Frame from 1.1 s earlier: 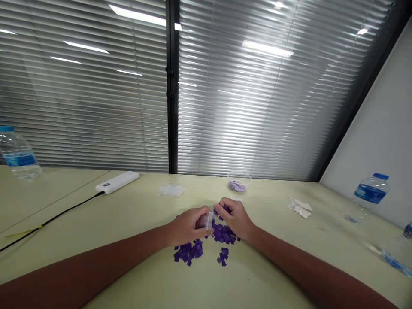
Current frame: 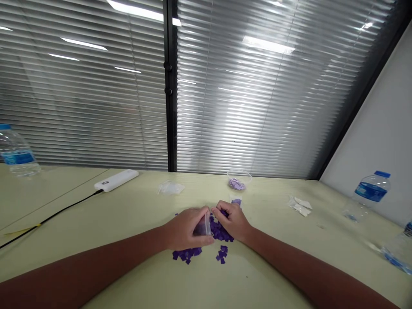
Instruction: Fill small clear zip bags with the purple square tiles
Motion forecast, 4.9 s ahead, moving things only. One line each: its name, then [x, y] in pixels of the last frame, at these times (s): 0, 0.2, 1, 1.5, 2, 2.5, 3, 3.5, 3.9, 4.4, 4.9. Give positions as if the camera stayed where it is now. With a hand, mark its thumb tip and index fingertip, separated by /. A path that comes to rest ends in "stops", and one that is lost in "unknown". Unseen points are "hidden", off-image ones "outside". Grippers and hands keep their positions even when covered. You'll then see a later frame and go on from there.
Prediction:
small clear zip bag: [203, 225] [204, 222] [204, 222] [203, 211] [204, 217] [206, 217] stops
left hand: [214, 241]/[206, 227] [213, 227]/[206, 228] [214, 235]/[204, 223] [210, 217]/[208, 200] [211, 216]/[205, 223] [208, 214]/[202, 224] [209, 219]/[205, 223] [208, 217]/[206, 221] [205, 228]/[205, 224] [212, 225]/[207, 226] [210, 220]/[206, 225]
right hand: [213, 209]/[223, 219] [214, 210]/[224, 219] [207, 220]/[209, 226] [209, 212]/[214, 218] [207, 221]/[215, 225] [207, 222]/[216, 227] [206, 222]/[210, 226] [205, 224]/[209, 227] [206, 223]/[211, 229] [208, 221]/[212, 229] [210, 219]/[215, 230]

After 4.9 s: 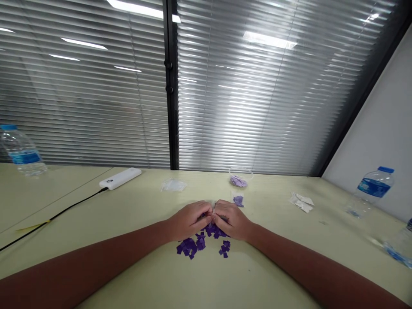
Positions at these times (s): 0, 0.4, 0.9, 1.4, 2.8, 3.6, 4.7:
small clear zip bag: [210, 211] [210, 213] [208, 216] [209, 218] [201, 202] [207, 215] [210, 218]
left hand: [213, 216]/[208, 221] [204, 212]/[203, 217] [217, 231]/[219, 209] [218, 235]/[216, 214] [209, 202]/[204, 210] [216, 223]/[208, 222] [220, 223]/[221, 224]
right hand: [213, 215]/[217, 226] [217, 215]/[222, 221] [214, 212]/[220, 222] [216, 213]/[224, 220] [210, 232]/[219, 223] [214, 204]/[225, 213] [218, 209]/[220, 218]

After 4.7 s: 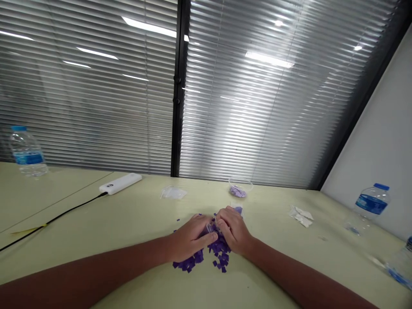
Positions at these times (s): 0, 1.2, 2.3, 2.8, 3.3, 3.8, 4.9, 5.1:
small clear zip bag: [210, 228] [202, 227] [209, 221] [209, 222] [209, 227] [205, 217] stops
left hand: [220, 234]/[221, 235] [210, 208]/[212, 228] [218, 224]/[211, 235] [219, 227]/[211, 235] [220, 235]/[212, 236] [215, 221]/[208, 226] [213, 218]/[203, 226] [214, 218]/[204, 226]
right hand: [218, 219]/[220, 229] [208, 238]/[214, 235] [214, 230]/[218, 237] [214, 231]/[218, 237] [214, 233]/[219, 238] [213, 226]/[219, 233] stops

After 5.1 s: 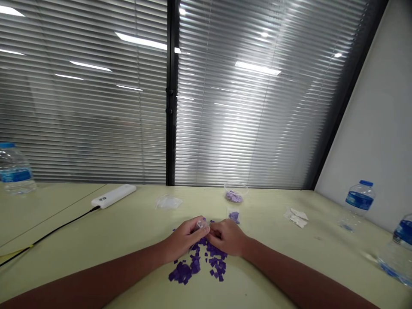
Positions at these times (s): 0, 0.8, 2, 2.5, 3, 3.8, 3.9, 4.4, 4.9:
right hand: [209, 236]/[217, 241] [208, 243]/[217, 243] [207, 241]/[217, 243] [208, 235]/[224, 242] [210, 219]/[223, 232] [202, 267]/[204, 247] [203, 267]/[205, 247] [207, 241]/[214, 244] [210, 226]/[220, 234]

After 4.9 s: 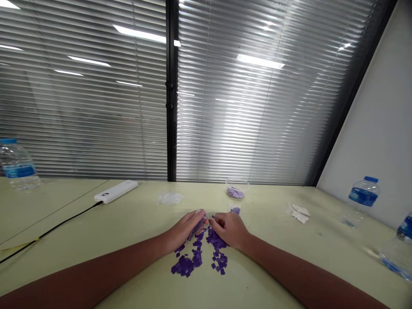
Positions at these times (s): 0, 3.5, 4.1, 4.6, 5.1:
left hand: [206, 208]/[206, 227] [210, 230]/[210, 229] [207, 215]/[204, 226] [207, 213]/[204, 231] [206, 212]/[205, 230]
right hand: [212, 221]/[221, 229] [212, 221]/[216, 225] [215, 228]/[217, 225] [212, 225]/[215, 228] [207, 239]/[210, 236]

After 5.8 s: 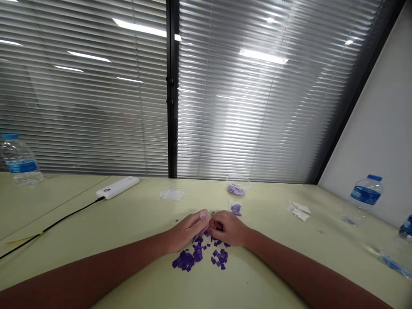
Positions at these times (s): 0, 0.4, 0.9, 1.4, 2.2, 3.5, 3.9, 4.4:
small clear zip bag: [203, 217] [204, 219] [204, 219] [205, 218] [194, 219] [202, 217] [205, 223] [206, 218]
pile of purple square tiles: [203, 248] [203, 248] [203, 248] [203, 248] [206, 241] [213, 244] stops
left hand: [210, 216]/[204, 229] [211, 217]/[206, 231] [212, 217]/[207, 230] [212, 217]/[207, 231] [199, 197]/[200, 220] [210, 213]/[207, 229] [215, 229]/[219, 227] [211, 218]/[213, 221]
right hand: [210, 230]/[216, 232] [211, 228]/[224, 236] [211, 221]/[226, 231] [212, 216]/[221, 228] [189, 298]/[180, 276] [223, 233]/[223, 231] [209, 220]/[207, 216] [213, 207]/[212, 211]

